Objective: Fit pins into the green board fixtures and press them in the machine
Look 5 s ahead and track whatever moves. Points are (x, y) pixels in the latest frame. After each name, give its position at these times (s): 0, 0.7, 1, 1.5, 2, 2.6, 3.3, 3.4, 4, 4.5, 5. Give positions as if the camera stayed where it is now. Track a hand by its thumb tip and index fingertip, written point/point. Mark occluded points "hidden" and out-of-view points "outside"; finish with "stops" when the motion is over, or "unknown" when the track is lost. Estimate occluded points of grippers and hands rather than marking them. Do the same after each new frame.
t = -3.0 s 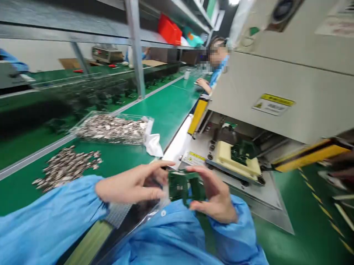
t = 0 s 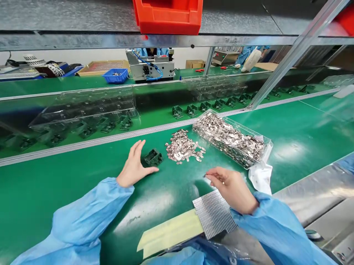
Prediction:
green plastic board fixture: (153, 158) (189, 194) (201, 207) (204, 212) (204, 214) (213, 207) (224, 200) (225, 200) (232, 210) (239, 222) (260, 248)
left hand: (156, 168)/(146, 142) (191, 207)/(186, 183) (202, 217)/(199, 195) (201, 217)/(202, 198) (201, 214)/(200, 199) (217, 215)/(213, 198) (227, 204)/(222, 189) (228, 204)/(222, 189) (224, 211)/(228, 197) (230, 222)/(235, 207) (252, 250)/(255, 230)
right hand: (208, 176)/(205, 178) (207, 207)/(205, 211) (208, 209)/(207, 215) (209, 212)/(208, 219) (212, 214)/(210, 218) (242, 240)/(233, 239) (217, 234)/(219, 251) (223, 237)/(223, 248) (233, 212)/(231, 217) (241, 225)/(245, 227) (267, 253)/(269, 252)

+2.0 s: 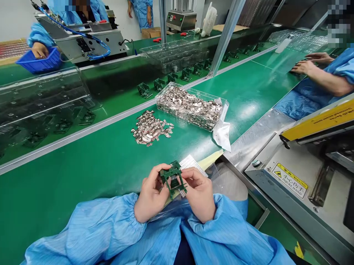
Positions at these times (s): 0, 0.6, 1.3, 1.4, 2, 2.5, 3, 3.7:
green plastic board fixture: (174, 179) (180, 170) (192, 161) (193, 162) (197, 167) (202, 174) (216, 186) outside
left hand: (171, 180)/(170, 168) (184, 175)/(181, 163) (194, 164)/(190, 154) (194, 164)/(190, 154) (192, 170)/(194, 159) (196, 177)/(198, 164) (211, 190)/(213, 175) outside
right hand: (178, 176)/(179, 180) (206, 186)/(203, 188) (193, 189)/(196, 200) (197, 190)/(198, 197) (198, 168)/(197, 173) (204, 175)/(206, 176) (221, 187)/(223, 186) unknown

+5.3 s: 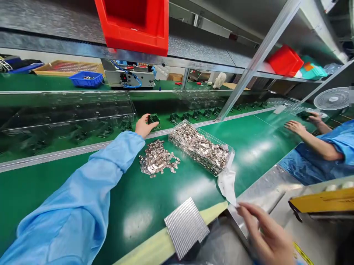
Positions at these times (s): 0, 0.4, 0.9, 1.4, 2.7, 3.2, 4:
green plastic board fixture: (153, 119) (161, 121) stops
green plastic board fixture: hidden hidden (119, 144) (105, 182) (180, 209) (186, 216) (188, 233)
left hand: (159, 124)/(154, 116) (141, 126)/(138, 118) (122, 145)/(121, 136) (109, 196)/(111, 160) (185, 224)/(180, 195) (187, 228)/(186, 204) (183, 232)/(187, 215)
right hand: (222, 204)/(219, 196) (165, 143)/(161, 143) (165, 146)/(165, 144) (171, 148)/(170, 144) (195, 217)/(195, 217) (190, 219)/(196, 220) (191, 232)/(197, 232)

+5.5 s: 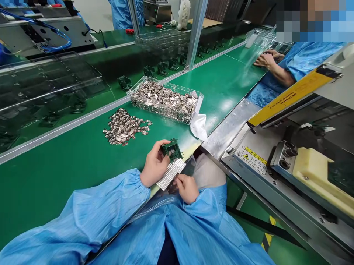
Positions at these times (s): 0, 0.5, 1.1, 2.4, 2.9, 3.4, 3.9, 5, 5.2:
green plastic board fixture: (348, 177) (348, 177) (348, 177) (244, 173) (237, 166) (97, 68) (106, 76) stops
green plastic board fixture: (171, 150) (175, 153) (180, 163) outside stops
green plastic board fixture: hidden hidden hidden hidden (87, 92) (87, 92) (92, 93) (132, 154) (147, 156)
left hand: (171, 153)/(170, 143) (171, 157)/(170, 145) (173, 166)/(176, 154) (237, 180)/(247, 162) (236, 172)/(241, 158) (117, 82)/(105, 74) (95, 93)/(92, 85) (132, 164)/(125, 145) (150, 168)/(143, 149)
right hand: (174, 178)/(175, 186) (185, 164)/(180, 164) (179, 164)/(186, 159) unknown

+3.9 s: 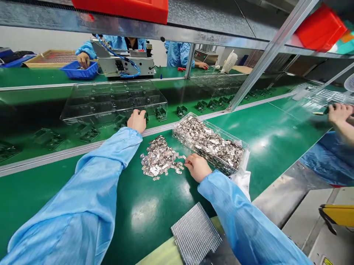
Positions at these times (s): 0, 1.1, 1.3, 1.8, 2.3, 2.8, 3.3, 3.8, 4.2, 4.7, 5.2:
green plastic board fixture: (142, 117) (168, 208) (186, 223) (191, 231) (199, 238) (214, 216) (207, 215) (204, 214) (211, 221) (215, 238) hidden
left hand: (145, 119)/(145, 111) (167, 226)/(163, 194) (188, 246)/(184, 211) (189, 235)/(187, 217) (200, 243)/(194, 221) (211, 224)/(211, 206) (211, 225)/(204, 204) (205, 219)/(200, 200) (202, 224)/(202, 208) (205, 236)/(207, 217) unknown
right hand: (187, 164)/(185, 166) (191, 228)/(191, 228) (194, 230)/(192, 233) (197, 230)/(195, 231) (213, 243)/(214, 240) (208, 245)/(204, 249) (202, 259)/outside (225, 237)/(221, 235) (213, 225)/(211, 225) (219, 246)/(222, 238) unknown

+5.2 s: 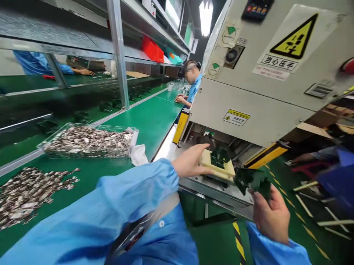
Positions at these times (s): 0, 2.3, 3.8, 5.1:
green plastic board fixture: hidden outside (60, 205) (80, 214)
left hand: (213, 175)/(211, 148) (2, 143)/outside (75, 207)/(58, 196) (78, 214)/(74, 205)
right hand: (246, 191)/(255, 179) (129, 167)/(128, 162) (90, 193)/(93, 195) (84, 210)/(90, 210)

